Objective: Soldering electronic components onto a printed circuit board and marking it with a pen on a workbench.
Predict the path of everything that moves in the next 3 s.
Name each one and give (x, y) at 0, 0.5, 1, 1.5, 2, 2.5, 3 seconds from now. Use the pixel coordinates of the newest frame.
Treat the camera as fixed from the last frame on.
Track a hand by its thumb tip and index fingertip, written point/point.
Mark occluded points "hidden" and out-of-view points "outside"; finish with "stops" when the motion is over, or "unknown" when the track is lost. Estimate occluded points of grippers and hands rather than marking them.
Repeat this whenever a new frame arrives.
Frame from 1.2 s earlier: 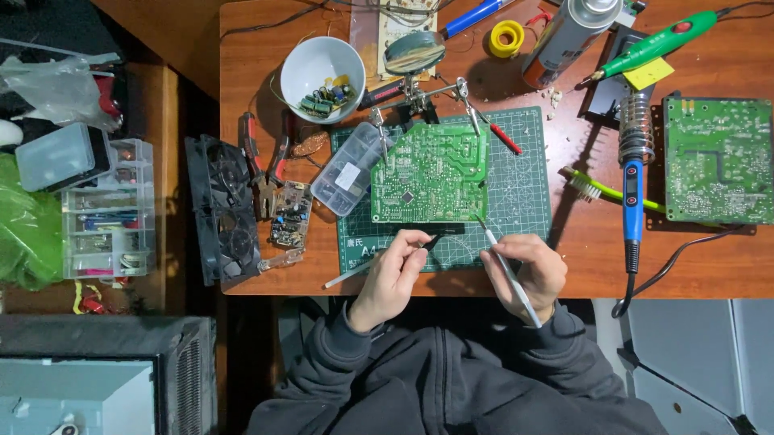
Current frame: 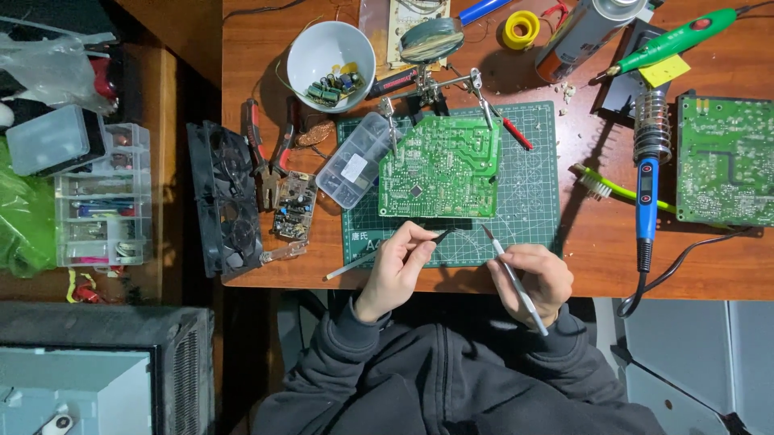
silver craft knife: (515, 282) (512, 284) (508, 284) (508, 283) (509, 283) (548, 261) (558, 217)
right hand: (491, 258)/(501, 257) (486, 262)/(493, 260) (482, 263)/(491, 262) (482, 262)/(489, 261) (484, 260)/(491, 260) (530, 263)/(538, 241) (580, 245)/(550, 216)

